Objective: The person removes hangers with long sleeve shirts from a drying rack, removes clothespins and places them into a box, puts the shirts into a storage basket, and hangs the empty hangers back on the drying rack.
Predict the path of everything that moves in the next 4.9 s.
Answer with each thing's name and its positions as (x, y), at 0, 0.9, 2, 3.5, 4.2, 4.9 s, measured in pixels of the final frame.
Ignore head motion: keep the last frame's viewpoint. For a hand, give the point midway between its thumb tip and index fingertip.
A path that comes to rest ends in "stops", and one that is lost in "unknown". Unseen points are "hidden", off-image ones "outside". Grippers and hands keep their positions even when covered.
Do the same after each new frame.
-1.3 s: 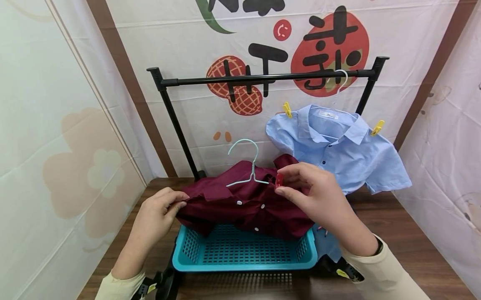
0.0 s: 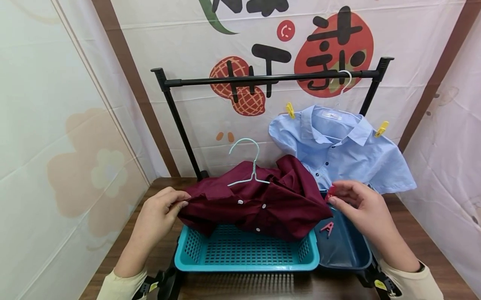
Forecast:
pinkish-red clothespin: (330, 194) (342, 235) stops
mint green wire hanger: (253, 179) (252, 179) (257, 183) (263, 186) stops
left hand: (179, 200) (178, 200) (179, 201) (183, 205) (185, 202) (190, 196)
right hand: (320, 191) (333, 195) (307, 205) (310, 208) stops

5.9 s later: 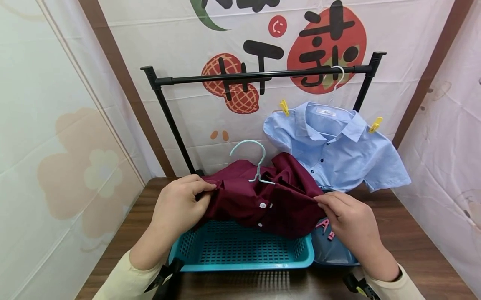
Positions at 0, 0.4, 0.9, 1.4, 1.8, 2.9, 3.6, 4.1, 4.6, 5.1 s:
mint green wire hanger: (257, 181) (256, 183) (255, 186) (251, 186) (254, 187) (251, 186) (241, 185) (235, 182) (231, 182) (228, 181)
left hand: (203, 189) (213, 190) (217, 193) (215, 193) (217, 191) (215, 191) (206, 191) (202, 188) (200, 189) (197, 188)
right hand: (307, 203) (307, 203) (305, 203) (301, 204) (281, 184) (262, 191) (270, 195) (280, 194) (287, 195) (294, 195)

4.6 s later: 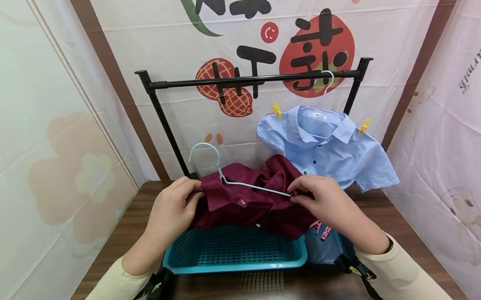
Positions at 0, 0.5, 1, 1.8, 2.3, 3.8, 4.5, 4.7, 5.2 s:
mint green wire hanger: (225, 183) (221, 182) (219, 180) (217, 177) (214, 176) (213, 175) (218, 178) (219, 179) (223, 183)
left hand: (194, 190) (191, 190) (188, 187) (187, 187) (184, 186) (183, 184) (189, 188) (189, 188) (192, 191)
right hand: (280, 196) (286, 195) (291, 195) (296, 196) (297, 198) (278, 220) (274, 230) (278, 230) (298, 217)

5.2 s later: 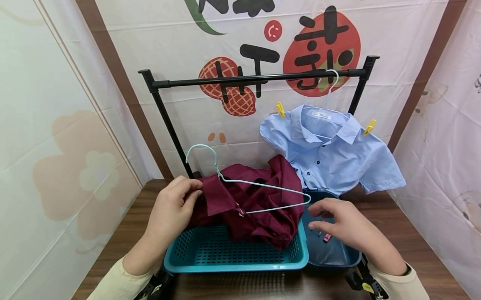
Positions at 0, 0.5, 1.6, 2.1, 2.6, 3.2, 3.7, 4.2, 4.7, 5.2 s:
mint green wire hanger: (223, 182) (228, 188) (240, 198) (245, 198) (251, 194) (259, 191) (266, 189) (273, 187) (280, 184) (287, 182)
left hand: (192, 189) (197, 194) (207, 199) (208, 201) (200, 202) (193, 204) (189, 205) (185, 205) (181, 202) (177, 200)
right hand: (298, 218) (298, 205) (287, 220) (296, 215) (304, 211) (313, 206) (320, 201) (327, 198) (335, 196) (342, 194)

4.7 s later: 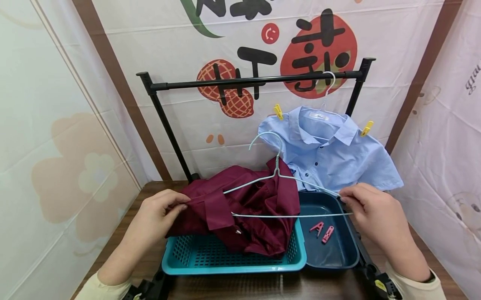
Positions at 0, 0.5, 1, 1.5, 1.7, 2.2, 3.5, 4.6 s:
mint green wire hanger: (277, 185) (284, 183) (291, 182) (300, 178) (303, 176) (303, 175) (299, 176) (298, 176)
left hand: (178, 203) (174, 201) (174, 202) (173, 205) (177, 208) (192, 218) (218, 233) (212, 227)
right hand: (332, 197) (338, 195) (346, 193) (356, 192) (358, 192) (358, 191) (354, 191) (353, 192)

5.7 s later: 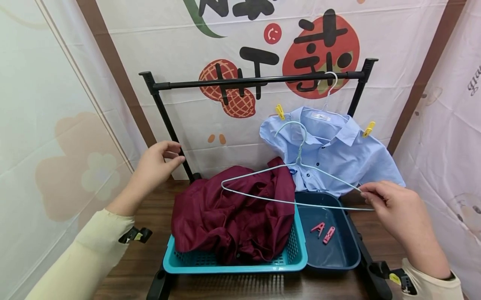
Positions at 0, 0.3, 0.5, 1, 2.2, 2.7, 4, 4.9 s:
mint green wire hanger: (298, 175) (298, 175) (298, 175) (298, 175) (287, 164) (277, 145) (238, 110) (222, 121)
left hand: (174, 152) (162, 138) (159, 132) (158, 128) (168, 135) (169, 136) (168, 140) (169, 142)
right hand: (352, 192) (353, 191) (354, 191) (353, 191) (337, 180) (326, 161) (283, 114) (261, 127)

